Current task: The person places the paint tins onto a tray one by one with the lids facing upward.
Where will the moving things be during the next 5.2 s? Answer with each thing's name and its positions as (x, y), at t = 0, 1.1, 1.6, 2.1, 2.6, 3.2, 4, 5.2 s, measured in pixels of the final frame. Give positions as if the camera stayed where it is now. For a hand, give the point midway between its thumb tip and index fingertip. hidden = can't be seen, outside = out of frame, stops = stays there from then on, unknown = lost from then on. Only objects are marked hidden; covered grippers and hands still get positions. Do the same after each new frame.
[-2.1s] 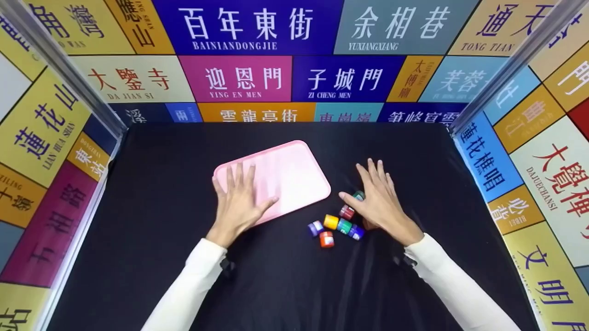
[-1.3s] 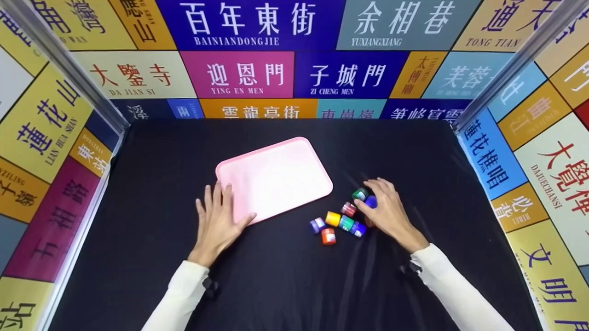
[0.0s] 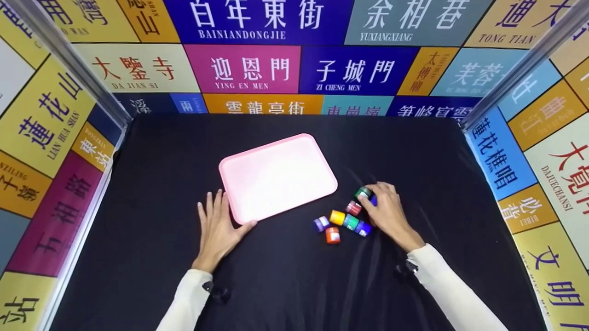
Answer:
dark green paint tin: (363, 194) (321, 181) (303, 185) (290, 191) (285, 196) stops
right hand: (368, 188) (322, 177) (306, 182) (292, 189) (289, 194) (313, 187) (363, 183) (379, 201)

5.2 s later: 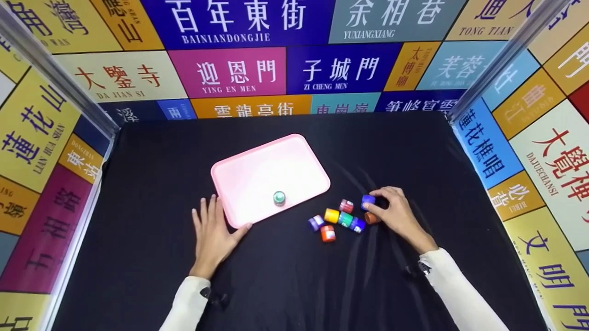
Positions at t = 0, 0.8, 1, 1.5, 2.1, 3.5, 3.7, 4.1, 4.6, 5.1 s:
blue paint tin: (368, 201) (361, 195) (357, 193) (344, 186) (326, 183) (298, 190) stops
right hand: (372, 197) (364, 191) (359, 189) (347, 183) (328, 180) (302, 189) (299, 189) (298, 188) (315, 185) (333, 183)

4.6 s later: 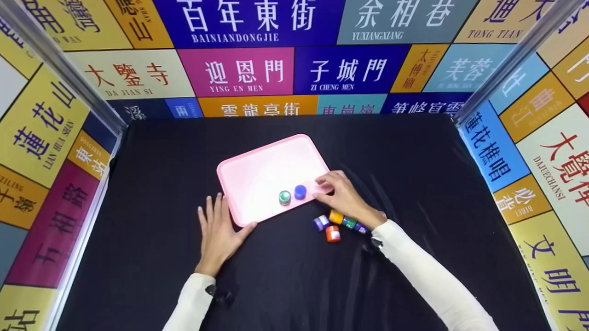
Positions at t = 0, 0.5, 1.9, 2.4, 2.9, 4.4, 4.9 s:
brown paint tin: hidden hidden (379, 216) (380, 218) (379, 218) (363, 197) (351, 191)
right hand: (321, 185) (339, 184) (376, 208) (381, 214) (383, 215) (367, 194) (354, 187)

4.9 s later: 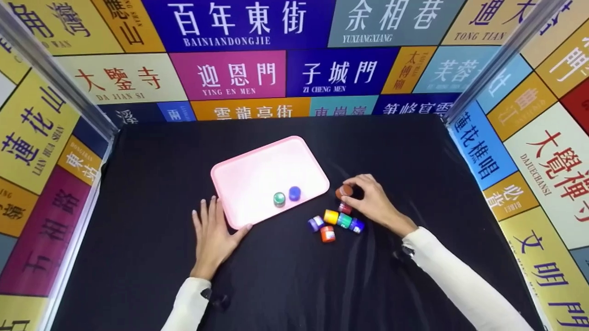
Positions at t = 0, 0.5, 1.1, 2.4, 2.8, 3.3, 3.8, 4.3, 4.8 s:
brown paint tin: (344, 191) (329, 189) (318, 185) (309, 187) stops
right hand: (347, 188) (332, 187) (321, 181) (321, 184) (330, 190) (340, 196) (346, 200) (351, 204) (350, 204)

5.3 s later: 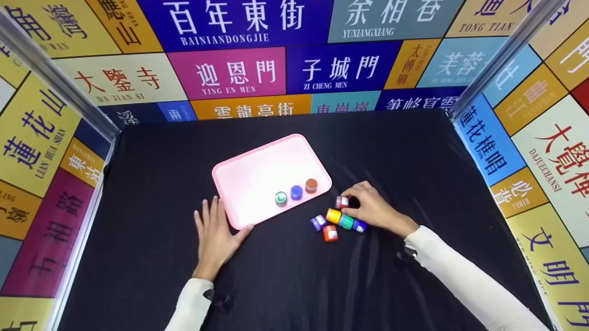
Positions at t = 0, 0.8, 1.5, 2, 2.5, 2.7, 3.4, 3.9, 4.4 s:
dark red paint tin: (342, 201) (334, 195) (330, 182) (324, 173) (314, 169) (312, 169) (298, 171) (289, 172) (280, 174)
right hand: (347, 201) (338, 194) (334, 180) (327, 172) (316, 168) (314, 168) (300, 171) (292, 171) (285, 173)

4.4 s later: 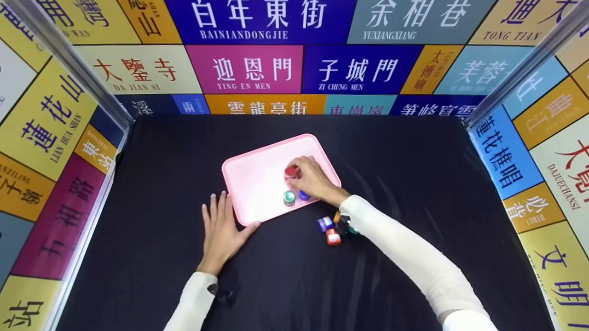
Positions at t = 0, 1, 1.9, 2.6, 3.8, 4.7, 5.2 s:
yellow paint tin: (337, 217) (337, 217) (337, 217) (337, 217) (340, 216) (337, 203) (343, 186)
right hand: (295, 173) (312, 169) (338, 184) (344, 208) (343, 214) (340, 202) (346, 186)

